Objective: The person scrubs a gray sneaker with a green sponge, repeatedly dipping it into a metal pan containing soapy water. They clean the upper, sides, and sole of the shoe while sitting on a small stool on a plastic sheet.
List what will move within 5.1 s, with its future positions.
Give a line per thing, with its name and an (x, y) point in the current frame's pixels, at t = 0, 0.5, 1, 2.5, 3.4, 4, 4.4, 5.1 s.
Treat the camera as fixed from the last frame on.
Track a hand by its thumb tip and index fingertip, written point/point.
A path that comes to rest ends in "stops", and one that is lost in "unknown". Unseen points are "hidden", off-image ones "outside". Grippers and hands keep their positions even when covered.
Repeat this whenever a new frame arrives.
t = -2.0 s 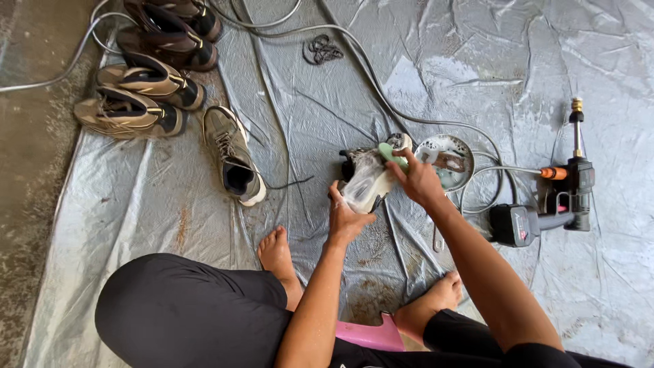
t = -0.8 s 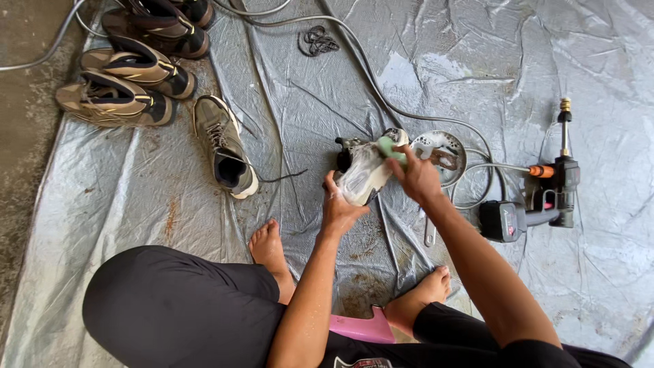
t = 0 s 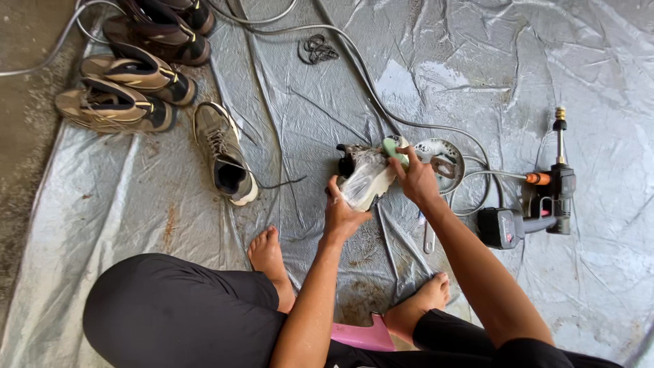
soapy gray sneaker with white sole: (368, 175) (367, 173) (366, 186) (350, 189) (354, 194) (358, 185) (353, 188) (352, 183)
green scrubbing sponge: (395, 152) (398, 152) (431, 171) (391, 162) (380, 166) (339, 203) (376, 168) (431, 166)
left hand: (370, 216)/(339, 180) (367, 211)/(337, 172) (361, 228)/(338, 179) (348, 212)/(316, 190) (351, 225)/(325, 205) (352, 223)/(326, 207) (355, 205)/(321, 185) (338, 184)/(325, 179)
right hand: (388, 160)/(394, 151) (395, 162)/(400, 151) (430, 181)/(436, 176) (385, 173)/(389, 165) (375, 176)/(379, 169) (336, 213)/(340, 203) (369, 178)/(375, 167) (422, 173)/(428, 162)

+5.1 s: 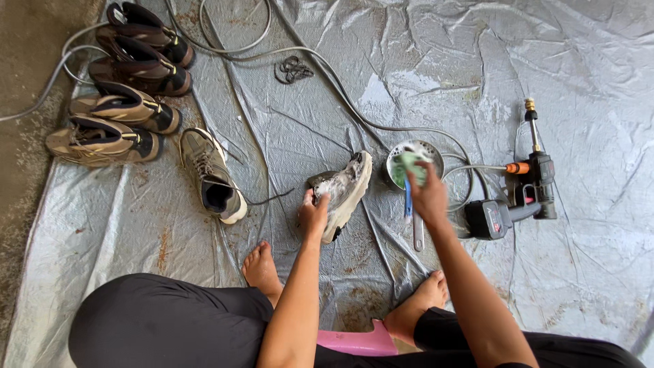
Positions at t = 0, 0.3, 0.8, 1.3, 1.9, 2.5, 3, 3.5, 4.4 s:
green scrubbing sponge: (413, 167) (331, 204) (361, 183) (359, 187) (341, 187) (352, 195) (386, 170) (359, 180) (341, 196)
left hand: (327, 194)/(316, 191) (321, 200)/(324, 196) (317, 197)/(319, 196) (315, 203)/(311, 203) (308, 203)/(312, 205) (325, 196)/(320, 201) (331, 199)/(330, 206) (325, 196)/(324, 202) (314, 193)/(316, 200)
right hand: (405, 174)/(410, 164) (332, 219)/(329, 203) (363, 195)/(367, 183) (365, 197)/(367, 191) (349, 209)/(346, 196) (353, 211)/(358, 201) (378, 182)/(382, 173) (355, 193)/(360, 182) (347, 209)/(349, 204)

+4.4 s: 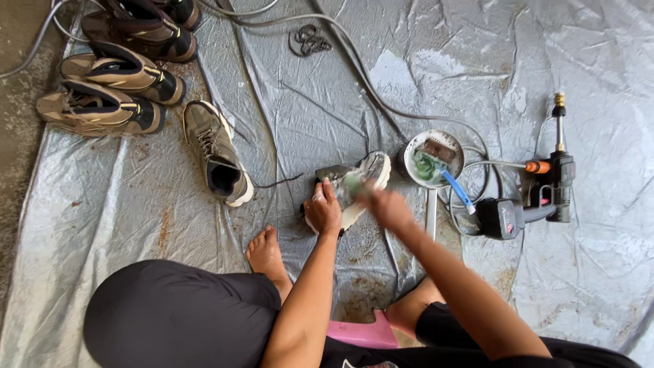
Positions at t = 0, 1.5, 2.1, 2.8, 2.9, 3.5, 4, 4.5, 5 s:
green scrubbing sponge: (355, 186) (362, 180) (375, 173) (398, 156) (379, 170) (363, 191) (381, 160) (394, 147) (419, 140)
left hand: (326, 180)/(326, 187) (328, 187)/(325, 189) (332, 190)/(329, 186) (362, 224)/(341, 192) (363, 223)/(339, 190) (361, 220)/(336, 189) (362, 217)/(336, 187) (363, 216)/(338, 186) (364, 224)/(350, 195)
right hand: (360, 201)/(362, 195) (373, 196)/(373, 189) (380, 191)/(382, 176) (394, 170)/(395, 158) (379, 184)/(383, 168) (368, 205)/(366, 202) (383, 173)/(389, 155) (388, 159)/(392, 148) (406, 151)/(415, 139)

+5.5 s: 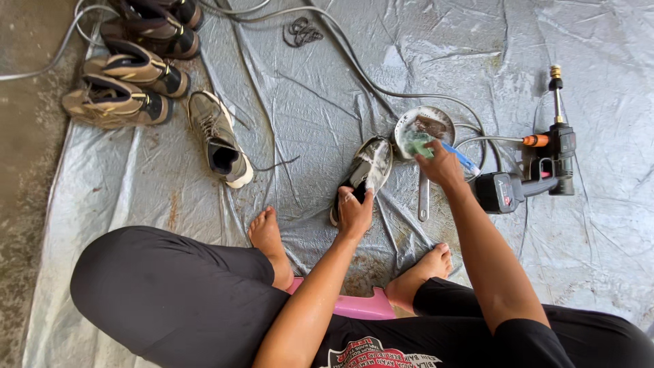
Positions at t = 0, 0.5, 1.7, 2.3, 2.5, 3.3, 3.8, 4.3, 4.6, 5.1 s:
soapy gray sneaker with white sole: (366, 176) (366, 174) (335, 175) (343, 162) (334, 159) (330, 163) (331, 161) (332, 160) (331, 155) (339, 153)
green scrubbing sponge: (420, 148) (426, 150) (426, 148) (396, 148) (345, 172) (367, 153) (347, 164) (322, 180) (345, 162) (337, 171)
left hand: (371, 192)/(354, 192) (352, 168)/(356, 179) (340, 199)/(297, 196) (335, 170)/(332, 190) (335, 173)/(323, 184) (321, 165)/(306, 183) (315, 161)/(303, 182) (313, 163)/(312, 184) (316, 158)/(310, 179) (325, 158)/(313, 178)
right hand: (413, 157)/(422, 149) (413, 159)/(425, 150) (416, 154)/(425, 147) (393, 160)/(395, 143) (349, 176)/(350, 163) (363, 162)/(367, 155) (340, 173)/(345, 166) (323, 195)/(326, 174) (336, 171)/(340, 160) (338, 181)/(337, 170)

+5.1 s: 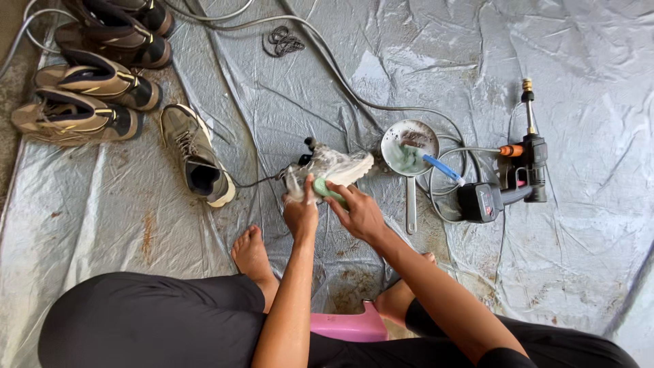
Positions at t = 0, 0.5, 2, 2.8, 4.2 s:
green scrubbing sponge: (327, 190) (349, 167) (353, 161) (384, 156) (379, 151)
right hand: (328, 200)/(326, 188) (338, 176)/(346, 170) (347, 175)/(356, 168) (379, 165)/(379, 156) (373, 156)/(376, 149)

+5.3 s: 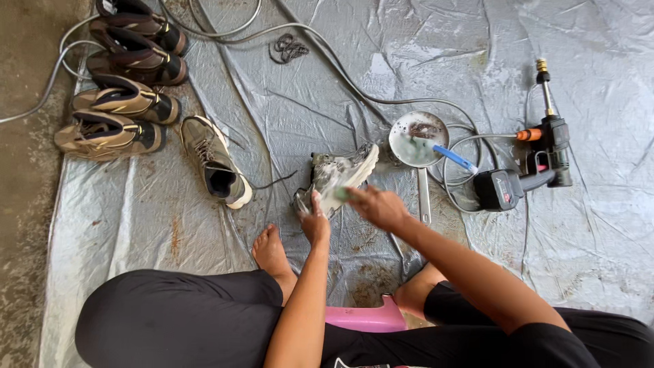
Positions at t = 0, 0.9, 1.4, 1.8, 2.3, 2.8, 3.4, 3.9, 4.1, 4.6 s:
green scrubbing sponge: (345, 194) (372, 155) (377, 141) (382, 145) (372, 144) (375, 145) (348, 181) (358, 169) (375, 142) (365, 147)
left hand: (319, 190)/(308, 207) (358, 190)/(353, 166) (361, 192)/(350, 166) (361, 189)/(347, 168) (359, 190)/(347, 168) stops
right hand: (343, 202)/(336, 189) (365, 164)/(373, 155) (370, 148)/(374, 139) (377, 155)/(378, 144) (368, 156)/(370, 145) (364, 150)/(369, 145) (347, 191)/(348, 184) (356, 181)/(359, 174) (368, 150)/(372, 144) (357, 158)/(359, 148)

